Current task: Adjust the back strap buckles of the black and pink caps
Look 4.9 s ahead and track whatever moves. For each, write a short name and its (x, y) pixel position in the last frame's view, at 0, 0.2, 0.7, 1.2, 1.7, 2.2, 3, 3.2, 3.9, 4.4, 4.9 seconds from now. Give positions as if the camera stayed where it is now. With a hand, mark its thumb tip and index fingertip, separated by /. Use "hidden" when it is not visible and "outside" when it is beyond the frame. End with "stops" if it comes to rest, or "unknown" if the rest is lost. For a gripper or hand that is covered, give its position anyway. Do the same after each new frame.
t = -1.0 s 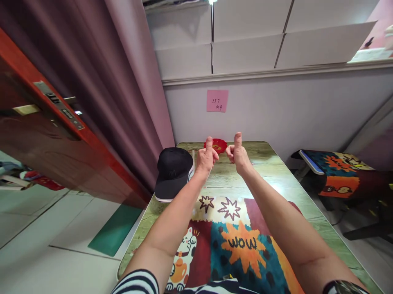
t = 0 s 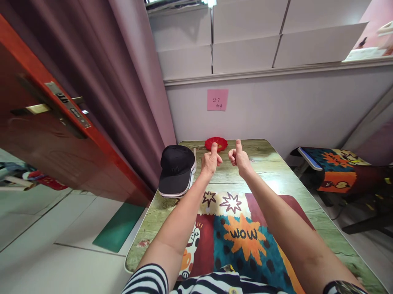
black baseball cap: (176, 168) (176, 168) (176, 168) (176, 168) (181, 170) (181, 168) (211, 160) (218, 171) (229, 172) (225, 185) (240, 194)
left hand: (215, 148)/(221, 165) (222, 187)/(221, 187) (221, 216)/(219, 201) (220, 211)/(217, 196) (187, 159)/(163, 147) (180, 159)/(166, 148) (210, 159)/(193, 141) (219, 166)/(205, 151) (229, 190)/(209, 170) (227, 204)/(210, 182) (238, 188)/(243, 180)

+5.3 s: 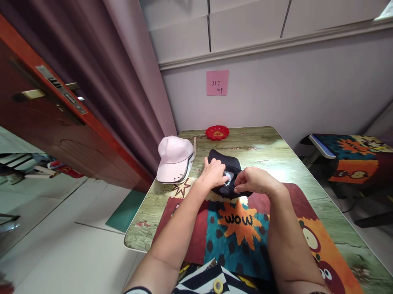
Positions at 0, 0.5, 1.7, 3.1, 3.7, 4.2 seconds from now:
left hand: (228, 177)/(224, 174) (211, 169)/(217, 167) (223, 169)/(225, 162) (221, 166)/(217, 161) (222, 168)/(221, 163) (224, 168)/(222, 163)
right hand: (236, 190)/(239, 189) (235, 167)/(232, 166) (222, 161)/(228, 168) (225, 163)/(227, 171) (226, 165)/(228, 173) (226, 163)/(226, 165)

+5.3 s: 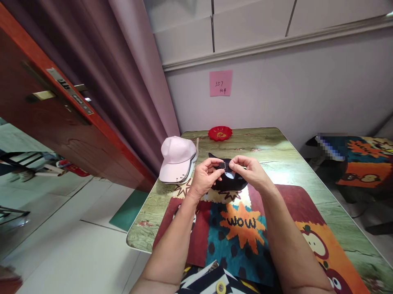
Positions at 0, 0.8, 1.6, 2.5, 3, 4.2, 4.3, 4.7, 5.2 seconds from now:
left hand: (226, 170)/(222, 164) (225, 171)/(228, 166) (226, 171)/(226, 165) (224, 173)/(224, 166) (222, 172)/(222, 166) (224, 174)/(223, 161) (226, 173)/(223, 163) (227, 173)/(220, 172) (223, 174)/(221, 170)
right hand: (229, 163)/(232, 170) (232, 159)/(225, 158) (241, 156)/(234, 151) (229, 167)/(228, 172) (243, 152)/(236, 155) (220, 170)/(220, 170) (222, 167)/(224, 168) (229, 160)/(230, 167) (231, 164)/(233, 168)

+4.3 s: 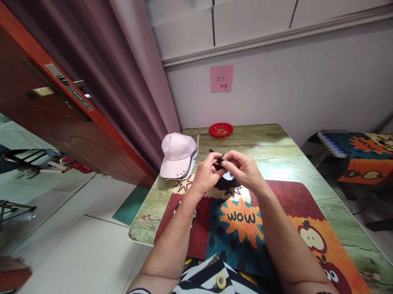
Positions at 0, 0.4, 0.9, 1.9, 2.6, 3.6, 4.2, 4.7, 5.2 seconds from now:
left hand: (226, 170)/(223, 160) (227, 169)/(220, 168) (223, 170)/(221, 166) (227, 170)/(225, 164) (228, 173)/(228, 167) (228, 173)/(230, 168) (224, 167)/(223, 163) (220, 167)/(220, 162) (216, 163)/(214, 168)
right hand: (222, 163)/(223, 164) (228, 156)/(230, 163) (230, 160)/(233, 165) (231, 163)/(232, 167) (233, 167)/(233, 170) (233, 168)/(234, 172) (225, 170)/(224, 157) (224, 166)/(219, 159) (223, 166)/(220, 161)

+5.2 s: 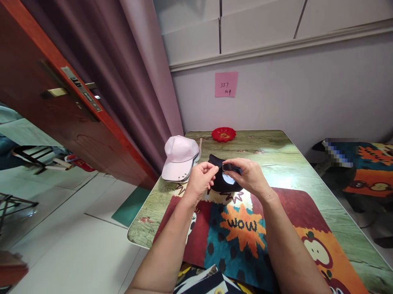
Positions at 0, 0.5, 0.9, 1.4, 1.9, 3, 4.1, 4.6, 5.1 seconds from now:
black baseball cap: (225, 176) (226, 176) (226, 176) (224, 176) (223, 175) (225, 175) (225, 171) (234, 173) (230, 169)
left hand: (219, 166)/(216, 172) (224, 170)/(220, 177) (223, 170)/(220, 175) (218, 169)/(215, 172) (209, 168)/(208, 171) (219, 170)/(219, 170) (213, 162)/(211, 160) (221, 161)/(222, 160) (230, 175)/(233, 175)
right hand: (226, 171)/(223, 165) (226, 173)/(221, 167) (225, 173)/(222, 168) (223, 172)/(222, 167) (222, 172)/(222, 168) (227, 168)/(229, 175) unknown

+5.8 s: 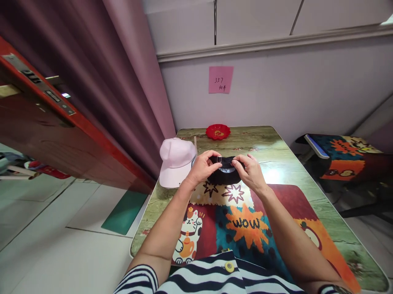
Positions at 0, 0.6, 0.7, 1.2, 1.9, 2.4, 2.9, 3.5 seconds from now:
left hand: (221, 167)/(220, 162) (222, 171)/(219, 174) (222, 172)/(218, 175) (220, 171)/(219, 171) (216, 171)/(217, 169) (220, 170)/(216, 171) (218, 170)/(219, 166) (216, 173)/(216, 174)
right hand: (233, 162)/(233, 167) (223, 170)/(223, 175) (224, 170)/(224, 176) (224, 167)/(225, 173) (220, 170)/(220, 166) (218, 172)/(216, 167) (219, 172)/(217, 165) (229, 172)/(230, 175)

